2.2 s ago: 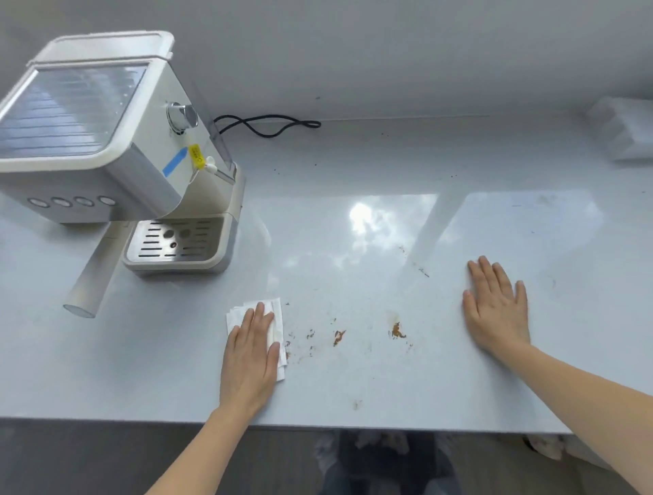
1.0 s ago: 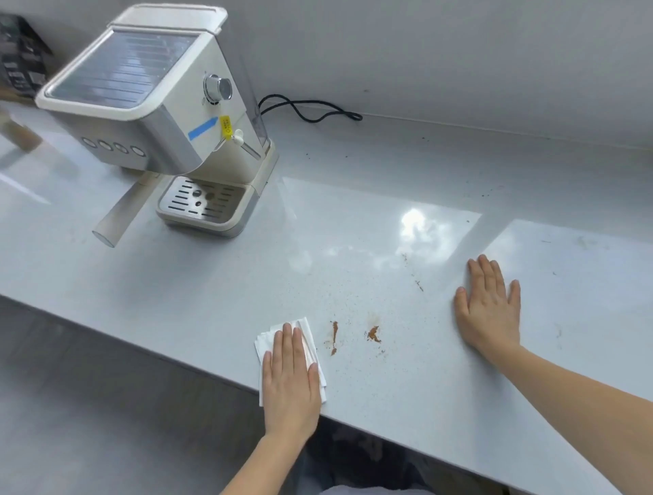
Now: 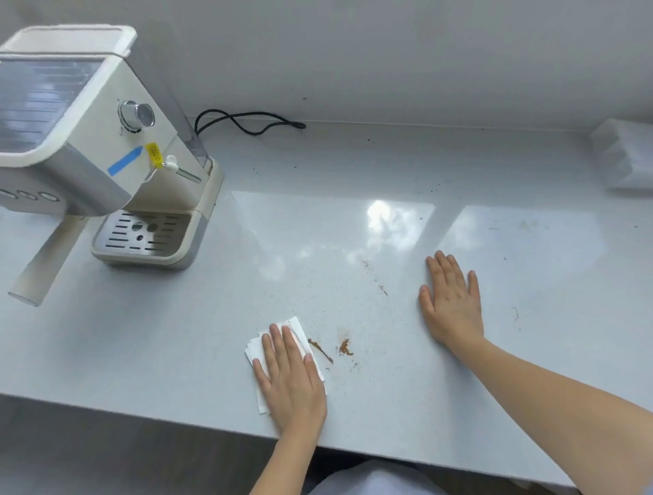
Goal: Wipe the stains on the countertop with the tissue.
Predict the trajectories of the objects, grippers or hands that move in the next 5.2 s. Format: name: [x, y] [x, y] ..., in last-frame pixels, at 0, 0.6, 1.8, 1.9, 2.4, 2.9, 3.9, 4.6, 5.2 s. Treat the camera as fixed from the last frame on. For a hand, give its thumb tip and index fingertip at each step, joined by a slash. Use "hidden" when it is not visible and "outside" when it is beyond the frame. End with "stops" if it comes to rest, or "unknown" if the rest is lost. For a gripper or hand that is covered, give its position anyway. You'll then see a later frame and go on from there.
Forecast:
white paper tissue: [285, 363] [306, 344] [357, 345] [339, 363] [356, 332] [288, 394] [219, 386] [410, 379] [350, 419]
left hand: [304, 355]/[281, 328] [323, 347]/[317, 311] [357, 355]/[395, 365] [348, 357]/[384, 350] [228, 333]/[218, 306] [226, 333]/[219, 307] [175, 324]/[174, 300] [250, 326]/[251, 294] [273, 332]/[279, 306]
right hand: [427, 287]/[433, 257] [429, 286]/[433, 257] [440, 279]/[448, 259] [441, 277]/[447, 258] [325, 340]/[314, 306] [253, 392]/[265, 353] [189, 380]/[205, 340] [390, 352]/[415, 322] [317, 415]/[330, 371]

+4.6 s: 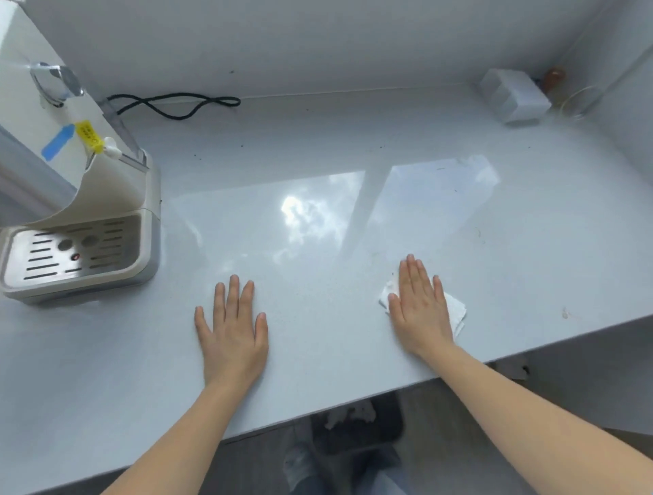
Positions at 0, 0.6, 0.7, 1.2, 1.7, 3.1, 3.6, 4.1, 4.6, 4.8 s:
white paper tissue: [422, 308] [386, 362] [429, 348] [466, 229] [471, 302] [351, 313] [283, 233] [209, 280] [259, 298] [194, 297]
left hand: [257, 313]/[245, 281] [289, 307]/[281, 283] [329, 305]/[320, 277] [348, 290]/[328, 263] [349, 290]/[332, 264] [266, 298]/[257, 276] [199, 337]/[172, 321] [193, 338]/[166, 322] [106, 397]/[67, 384] [108, 394]/[71, 379]
right hand: [398, 292]/[410, 260] [356, 371]/[353, 327] [399, 354]/[396, 315] [444, 220]/[450, 194] [443, 311]/[432, 275] [314, 311]/[314, 266] [263, 232]/[260, 203] [183, 292]/[168, 262] [232, 305]/[218, 270] [167, 302]/[163, 265]

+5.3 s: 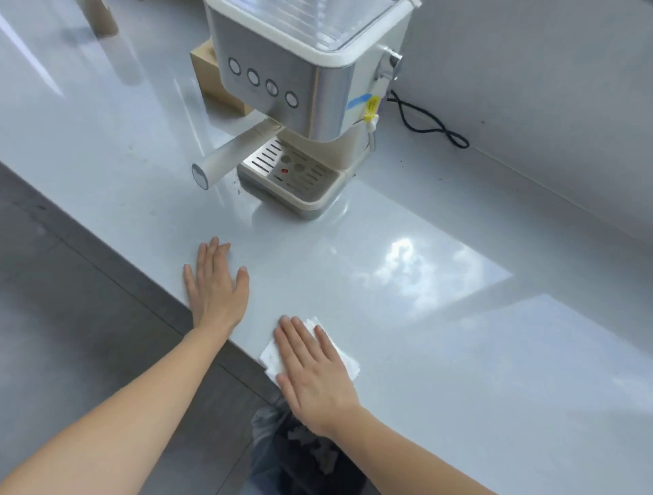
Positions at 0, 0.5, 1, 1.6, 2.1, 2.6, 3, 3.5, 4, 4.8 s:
white paper tissue: [309, 361] [521, 401] [406, 248] [542, 362] [625, 428] [468, 336] [458, 384] [322, 269] [286, 356] [388, 246]
left hand: [237, 269]/[227, 245] [367, 287]/[358, 255] [367, 276]/[357, 251] [385, 302]/[395, 274] [464, 339]/[460, 308] [462, 320]/[455, 283] [282, 279]/[290, 250] [213, 240]/[217, 222] [276, 273]/[290, 255] [309, 284]/[321, 258]
right hand: [281, 368]/[283, 327] [503, 376]/[524, 353] [391, 235]/[402, 214] [524, 341]/[545, 320] [617, 399]/[652, 400] [441, 322]/[458, 295] [438, 361]/[458, 331] [299, 258]/[312, 230] [261, 374]/[254, 327] [368, 234]/[386, 213]

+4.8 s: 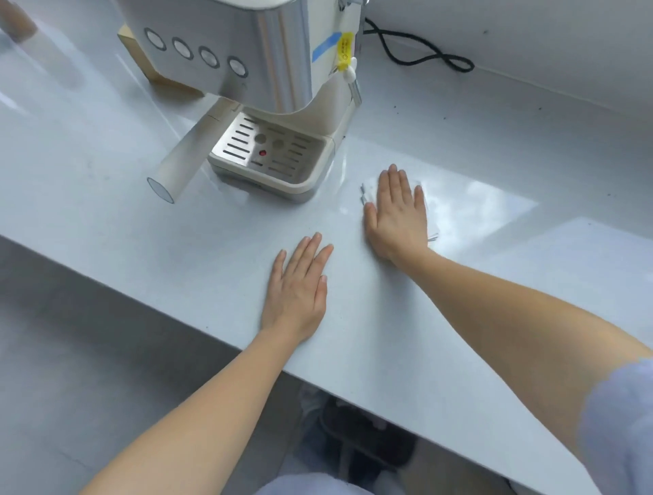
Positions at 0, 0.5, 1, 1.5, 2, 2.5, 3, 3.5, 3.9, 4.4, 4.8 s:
white paper tissue: [398, 212] [467, 416] [644, 419] [627, 470] outside [532, 247] [586, 336] [452, 199] [388, 268] [435, 270] [398, 180]
left hand: [319, 276]/[326, 244] [397, 314]/[405, 279] [469, 336]/[465, 293] [465, 337]/[463, 301] [476, 309]/[465, 271] [472, 308]/[466, 272] [404, 277]/[400, 243] [347, 270]/[341, 234] [336, 265]/[335, 235] [303, 269]/[298, 235] [302, 270]/[300, 236]
right hand: [373, 204]/[389, 175] [431, 421]/[438, 370] [609, 386]/[652, 365] [588, 449]/[610, 407] outside [507, 235]/[519, 206] [555, 312]/[580, 285] [428, 184]/[448, 161] [355, 263]/[363, 230] [408, 254]/[426, 225] [373, 167]/[394, 143]

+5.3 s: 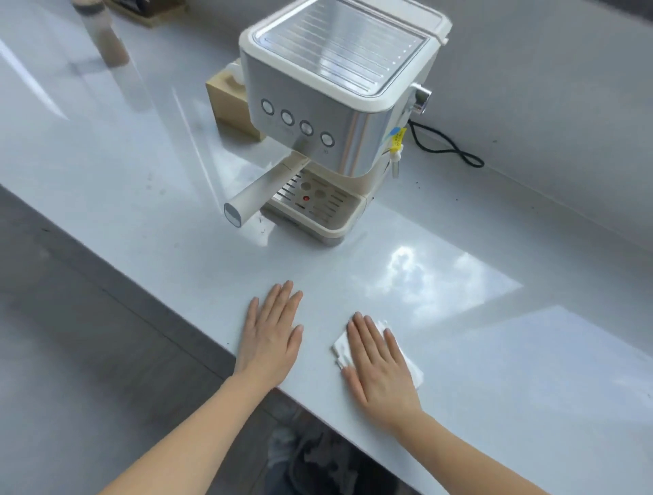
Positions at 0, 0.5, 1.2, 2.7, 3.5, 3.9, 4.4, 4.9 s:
white paper tissue: [377, 360] [300, 304] [424, 385] [571, 443] [518, 380] [624, 481] [615, 358] outside
left hand: [298, 322]/[293, 287] [243, 303]/[237, 280] [400, 307]/[400, 278] [465, 349]/[456, 313] [462, 349]/[457, 316] [536, 391]/[534, 353] [544, 392]/[529, 352] [536, 394]/[534, 365]
right hand: [347, 360]/[353, 324] [270, 298]/[283, 265] [399, 389]/[393, 356] [541, 431]/[544, 394] [494, 365]/[506, 336] [594, 457]/[606, 426] [599, 337]/[621, 325] outside/[575, 479]

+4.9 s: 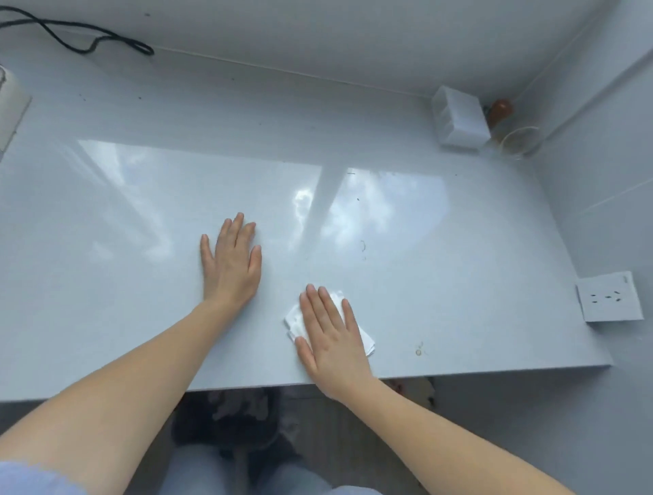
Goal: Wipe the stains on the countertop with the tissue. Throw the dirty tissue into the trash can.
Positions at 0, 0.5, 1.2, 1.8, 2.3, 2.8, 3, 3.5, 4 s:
white paper tissue: [329, 330] [311, 259] [199, 280] [105, 394] [100, 304] [48, 272] [66, 284] [124, 326] [112, 377]
left hand: [254, 247]/[252, 224] [166, 262]/[159, 232] [152, 260]/[145, 232] [23, 304]/[40, 271] [61, 309]/[107, 315] [23, 293]/[56, 273] [1, 268]/[38, 267] [109, 311]/[83, 313] [121, 352]/[149, 358]
right hand: [301, 334]/[307, 295] [286, 253]/[296, 222] [164, 283]/[175, 241] [85, 345]/[91, 329] [114, 243]/[67, 262] [101, 295]/[63, 283] [121, 280]/[93, 270] [144, 304]/[143, 290] [144, 364]/[108, 366]

